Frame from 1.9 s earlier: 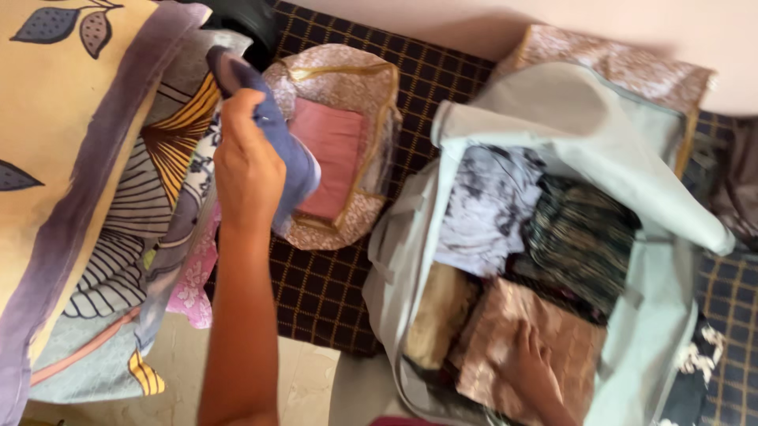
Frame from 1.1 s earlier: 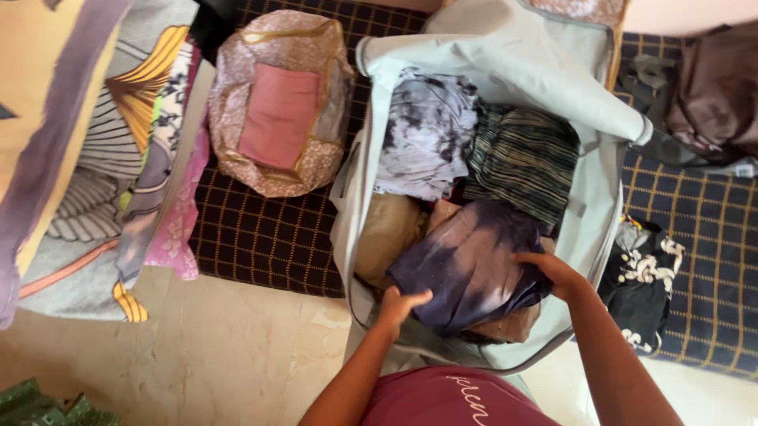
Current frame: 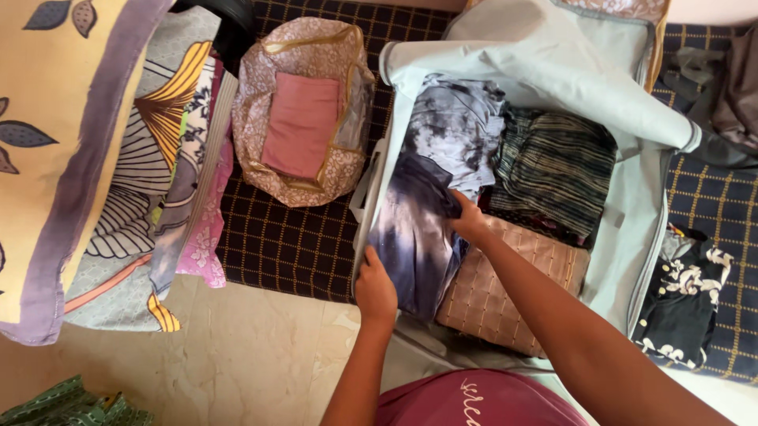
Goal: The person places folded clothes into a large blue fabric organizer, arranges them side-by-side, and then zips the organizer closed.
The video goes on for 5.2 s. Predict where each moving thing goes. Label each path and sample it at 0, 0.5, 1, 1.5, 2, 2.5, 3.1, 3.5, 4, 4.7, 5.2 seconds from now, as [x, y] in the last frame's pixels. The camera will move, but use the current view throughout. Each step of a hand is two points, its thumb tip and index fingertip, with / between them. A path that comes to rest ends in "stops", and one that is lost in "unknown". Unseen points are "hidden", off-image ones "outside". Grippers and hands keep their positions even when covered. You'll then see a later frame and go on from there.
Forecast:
navy tie-dye garment: [415, 234] [411, 235] [468, 271] [471, 267] [388, 230] [414, 237] [401, 243] [404, 238] [407, 244] [411, 234] [400, 246]
large light blue fabric organizer: [512, 201] [512, 201] [512, 201] [512, 201] [512, 201] [512, 201] [512, 201] [489, 204] [507, 211] [501, 209] [494, 201]
left hand: [376, 268]/[365, 248] [388, 269]/[380, 270] [434, 268]/[434, 264] [460, 273]/[439, 250] [414, 240]/[411, 210] [421, 264]/[410, 228] [405, 255]/[384, 225] [405, 267]/[376, 238] [393, 300]/[383, 247] [396, 268]/[428, 234] [359, 217]/[370, 219]
right hand: [448, 221]/[453, 191] [453, 216]/[456, 203] [506, 305]/[488, 270] [479, 312]/[477, 287] [515, 296]/[514, 280] [518, 295]/[518, 280] [517, 301]/[515, 284] [399, 359]/[406, 334] [403, 366]/[407, 361] [414, 356]/[416, 355] [484, 294]/[501, 243]

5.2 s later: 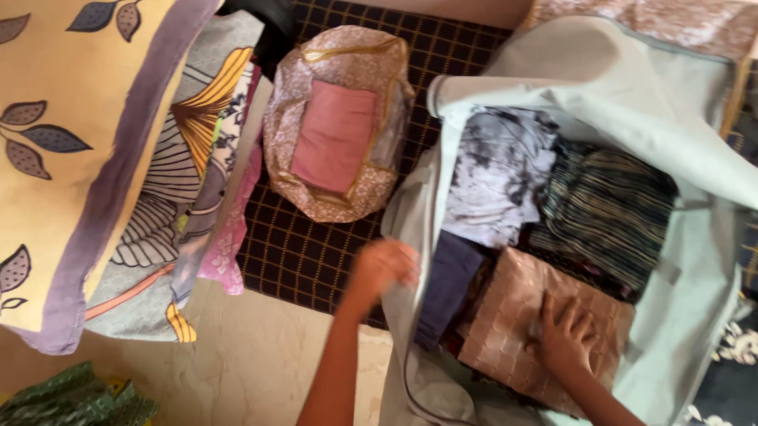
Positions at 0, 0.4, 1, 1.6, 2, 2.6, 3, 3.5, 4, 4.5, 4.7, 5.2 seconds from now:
folded pink cloth: [333, 136] [333, 136] [335, 134] [450, 155] [586, 331] [576, 273] [604, 239] [615, 231] [604, 226] [629, 221] [612, 229] [607, 235]
left hand: [404, 261]/[415, 264] [323, 200]/[323, 197] [331, 169]/[313, 159] [383, 199]/[385, 167] [536, 379]/[514, 322] [488, 267]/[496, 228] [517, 225]/[520, 190] [606, 229]/[610, 208] [629, 274]/[686, 228] [540, 205]/[558, 180] [528, 194]/[549, 161] [507, 188]/[529, 187]
right hand: [524, 344]/[547, 292] [533, 319]/[546, 283] [551, 312]/[548, 286] [522, 307]/[514, 298] [655, 313]/[603, 290] [632, 282]/[614, 273] [665, 253]/[675, 234] [672, 246]/[678, 225] [718, 241]/[729, 256] [626, 250]/[632, 229] [536, 231]/[562, 186] [529, 246]/[553, 191]

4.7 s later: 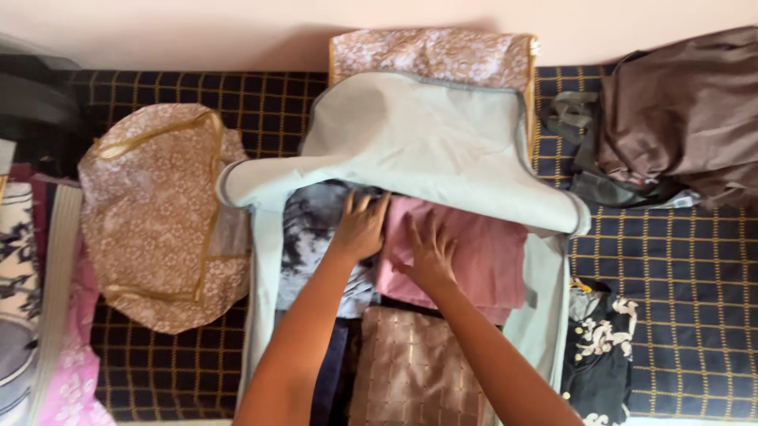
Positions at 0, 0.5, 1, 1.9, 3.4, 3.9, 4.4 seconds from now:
large light blue fabric organizer: [405, 286] [405, 286] [405, 286] [405, 286] [408, 304] [387, 349] [388, 327]
left hand: [379, 230]/[389, 194] [363, 225]/[384, 218] [455, 288]/[454, 228] [385, 410]/[405, 352] outside outside [255, 394]/[231, 390]
right hand: [396, 266]/[408, 216] [399, 276]/[408, 216] [458, 283]/[507, 270] [433, 411]/[468, 346] [462, 415]/[465, 366] outside/[291, 423] [490, 415]/[522, 412]

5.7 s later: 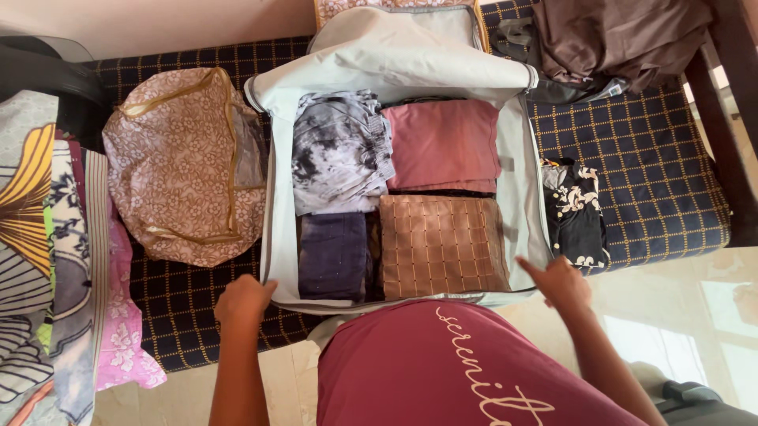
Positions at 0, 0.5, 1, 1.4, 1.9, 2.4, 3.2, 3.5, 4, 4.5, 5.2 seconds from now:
large light blue fabric organizer: [403, 189] [412, 195] [420, 187] [417, 182] [419, 179] [416, 178] [408, 179] [403, 181] stops
left hand: [268, 286]/[257, 297] [270, 263]/[261, 254] [255, 193]/[254, 195] [264, 130]/[260, 132] [268, 129]/[265, 121] [261, 216]/[255, 220] [269, 280]/[267, 298] [279, 278]/[271, 292] [240, 339]/[235, 352] [340, 237]/[332, 240] [426, 248]/[417, 246]
right hand: [533, 264]/[556, 272] [544, 266]/[565, 257] [560, 204]/[573, 205] [537, 114]/[544, 109] [540, 109]/[545, 102] [552, 190]/[570, 197] [548, 266]/[552, 289] [536, 231]/[549, 228] [529, 135]/[538, 134] [553, 165]/[559, 169] [567, 279]/[563, 280]

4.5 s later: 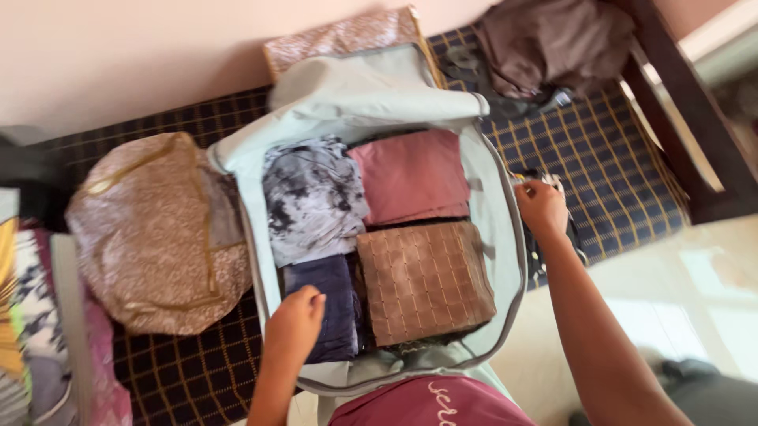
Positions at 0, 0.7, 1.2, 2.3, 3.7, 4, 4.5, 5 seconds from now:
black floral buttoned shirt: [541, 237] [541, 237] [546, 216] [663, 202] [434, 278] [434, 276] [436, 283] [422, 278]
left hand: [322, 296]/[315, 300] [409, 293]/[401, 290] [412, 316]/[402, 307] [405, 304]/[400, 291] [402, 304]/[385, 285] [396, 308]/[380, 280] [387, 282]/[382, 271] [472, 310]/[470, 250]
right hand: [517, 187]/[524, 189] [552, 289]/[549, 290] [533, 244]/[533, 258] [672, 221]/[664, 205] [489, 295]/[497, 281] [492, 300]/[501, 294] [492, 303]/[506, 301] [506, 293]/[520, 267]

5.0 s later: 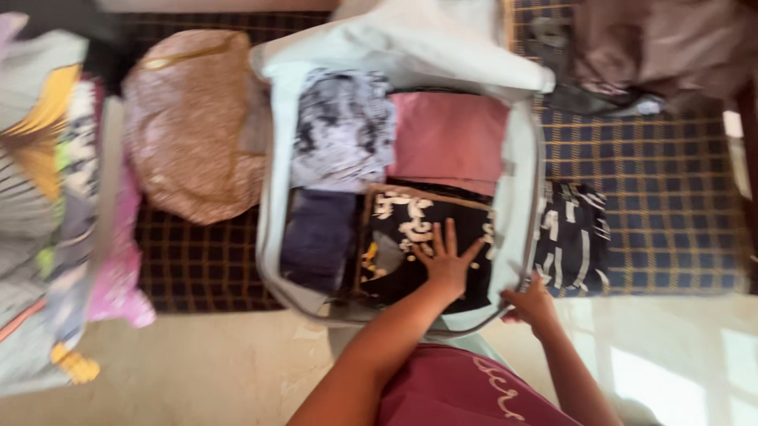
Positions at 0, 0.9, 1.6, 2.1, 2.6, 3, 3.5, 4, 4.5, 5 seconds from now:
left hand: [463, 296]/[483, 239] [458, 306]/[489, 306] [441, 270]/[469, 250] [403, 275]/[441, 247] [428, 285]/[432, 242] [422, 290]/[432, 243] [433, 286]/[439, 269] [410, 229]/[408, 217] [384, 258]/[380, 250] [401, 255]/[397, 244]
right hand: [504, 292]/[528, 273] [512, 299]/[528, 275] [507, 297]/[533, 274] [472, 281]/[476, 261] [448, 305]/[454, 263] [451, 304]/[455, 261] [504, 280]/[498, 269] [551, 294]/[551, 293] [572, 252]/[569, 250] [578, 254]/[614, 242]

